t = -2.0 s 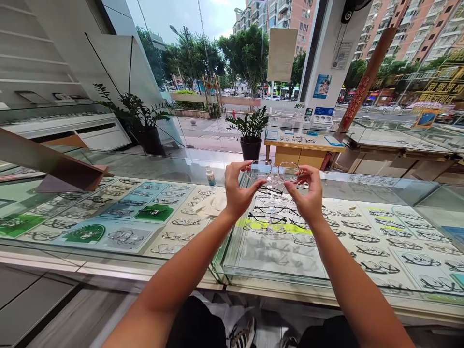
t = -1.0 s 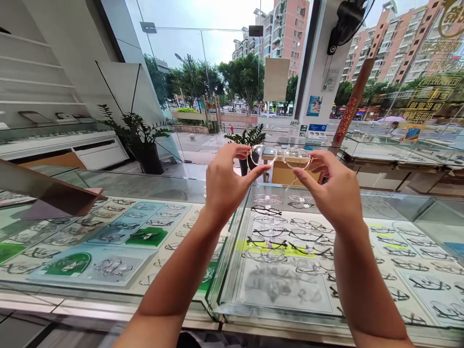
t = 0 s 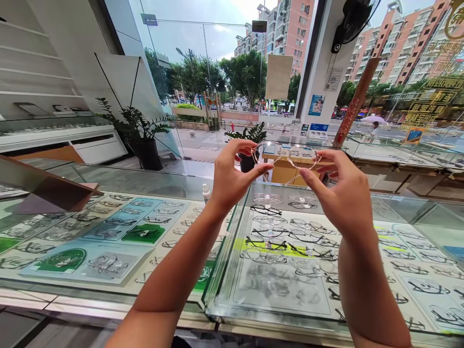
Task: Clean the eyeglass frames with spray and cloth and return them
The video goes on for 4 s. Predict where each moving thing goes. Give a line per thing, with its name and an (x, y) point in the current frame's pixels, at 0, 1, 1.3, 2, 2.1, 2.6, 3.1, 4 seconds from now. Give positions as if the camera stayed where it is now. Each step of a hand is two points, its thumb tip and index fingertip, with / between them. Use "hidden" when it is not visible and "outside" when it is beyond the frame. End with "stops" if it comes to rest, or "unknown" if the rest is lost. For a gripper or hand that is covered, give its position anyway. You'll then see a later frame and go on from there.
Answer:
left hand: (274, 165)/(257, 148) (271, 161)/(253, 141) (269, 160)/(254, 137) (271, 159)/(252, 142) (271, 160)/(253, 143) (270, 162)/(255, 143) (273, 164)/(255, 143) (266, 161)/(251, 141)
right hand: (302, 169)/(313, 157) (300, 166)/(309, 149) (298, 165)/(307, 149) stops

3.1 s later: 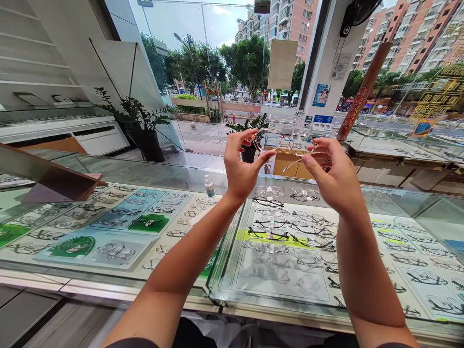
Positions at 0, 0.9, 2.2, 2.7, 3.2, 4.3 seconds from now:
thin light metal eyeglasses: (284, 142) (285, 143) (289, 146) (288, 170) (289, 177) (327, 201)
left hand: (276, 154)/(259, 132) (269, 151)/(254, 129) (273, 153)/(263, 129) (280, 174)/(282, 143) (278, 165)/(273, 157) (314, 199)/(308, 204)
right hand: (304, 158)/(309, 143) (309, 157)/(313, 140) (326, 144)/(320, 137) (288, 170)/(288, 172) (290, 177)/(291, 178) (346, 201)/(345, 208)

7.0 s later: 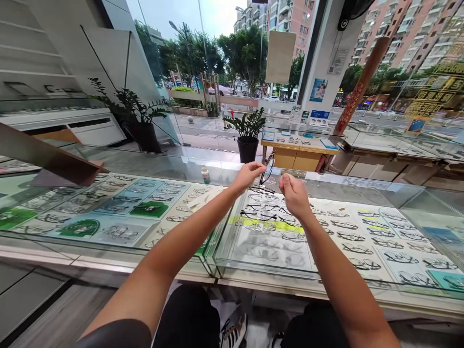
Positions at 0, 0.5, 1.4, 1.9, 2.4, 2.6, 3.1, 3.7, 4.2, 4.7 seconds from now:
black round eyeglasses: (268, 171) (259, 181) (260, 184) (260, 184) (260, 184) (261, 186) (253, 180) (261, 184) (266, 186) (272, 182)
left hand: (268, 168)/(266, 172) (258, 182)/(256, 184) (260, 187)/(257, 190) (260, 187)/(258, 189) (259, 185)/(256, 188) (262, 189)/(258, 191) (251, 177)/(249, 179) (261, 188)/(259, 190) (256, 183)/(259, 186) (213, 172)/(202, 165)
right hand: (282, 173)/(281, 190) (262, 189)/(263, 190) (290, 175)/(291, 170) (269, 190)/(263, 185) (273, 188)/(268, 185) (272, 189)/(268, 188) (275, 189)/(273, 192) (258, 195)/(257, 188) (262, 189)/(261, 190) (269, 184)/(266, 186)

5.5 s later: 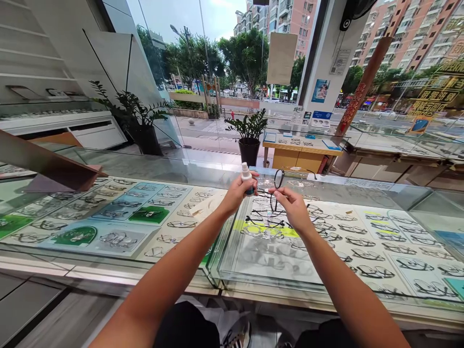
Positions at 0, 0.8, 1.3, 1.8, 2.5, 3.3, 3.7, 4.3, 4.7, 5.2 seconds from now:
black round eyeglasses: (276, 190) (267, 199) (265, 201) (277, 190) (291, 182) (296, 181) (295, 181) (292, 182) (291, 183) (283, 187)
small spray bottle: (247, 178) (253, 189) (252, 190) (259, 198) (224, 169) (204, 180) stops
beige cleaning cloth: (212, 204) (212, 204) (212, 204) (212, 204) (212, 204) (212, 204) (212, 204) (219, 207) (220, 202) (225, 189)
left hand: (256, 179)/(257, 177) (261, 185)/(255, 196) (260, 185)/(254, 195) (271, 199)/(261, 203) (232, 170)/(229, 171) (212, 182)/(205, 179) (218, 172)/(215, 168) (228, 193)/(222, 191) (228, 186)/(223, 184) (225, 167)/(231, 175)
right hand: (274, 192)/(269, 195) (266, 199)/(260, 204) (264, 201)/(258, 207) (277, 190)/(269, 194) (292, 182)/(284, 181) (297, 180)/(290, 178) (296, 180)/(289, 179) (293, 183)/(286, 182) (291, 184)/(284, 183) (283, 187)/(276, 189)

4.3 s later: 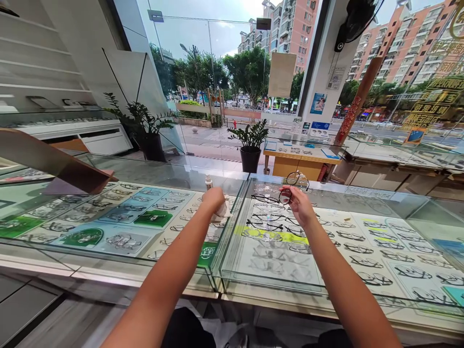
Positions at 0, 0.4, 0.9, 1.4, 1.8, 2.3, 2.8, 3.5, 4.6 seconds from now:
black round eyeglasses: (289, 188) (288, 188) (281, 192) (267, 202) (269, 200) (266, 203) (267, 204) (258, 197) (262, 197)
beige cleaning cloth: (223, 208) (224, 203) (231, 189) (253, 188) (259, 191) (262, 190) (274, 190) (274, 189) (267, 189)
left hand: (230, 198)/(224, 196) (230, 191)/(226, 189) (228, 174)/(233, 180) (249, 175)/(253, 180) (254, 180)/(264, 186) (267, 192)/(260, 187) (269, 197)/(267, 197) (260, 188)/(260, 187) (261, 185)/(264, 185)
right hand: (290, 188)/(284, 188) (288, 188)/(282, 188) (281, 191)/(275, 194) (267, 202)/(261, 208) (270, 200)/(264, 205) (267, 205)/(258, 211) (265, 206)/(258, 209) (274, 197)/(271, 197) (270, 201)/(272, 209)

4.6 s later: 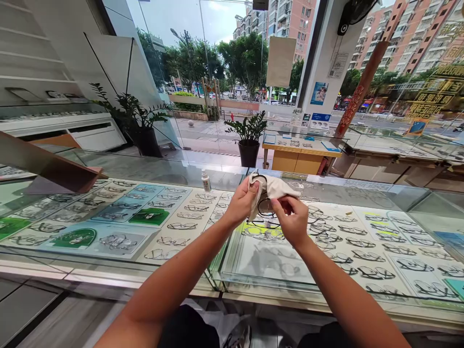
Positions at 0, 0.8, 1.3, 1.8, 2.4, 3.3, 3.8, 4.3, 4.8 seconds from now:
black round eyeglasses: (263, 195) (268, 201) (281, 186) (273, 187) (278, 189) (307, 176) (292, 185) (280, 200) (275, 155)
beige cleaning cloth: (271, 189) (266, 190) (269, 206) (265, 204) (265, 226) (223, 178) (223, 190) (224, 204) (224, 204)
left hand: (263, 182)/(264, 181) (263, 184)/(268, 186) (273, 193)/(273, 205) (275, 194)/(272, 195) (276, 195)/(278, 197) (219, 157)/(226, 164) (246, 184)/(242, 173) (273, 202)/(270, 181) (270, 167)/(251, 143)
right hand: (272, 200)/(274, 207) (268, 200)/(263, 203) (282, 190)/(275, 187) unknown

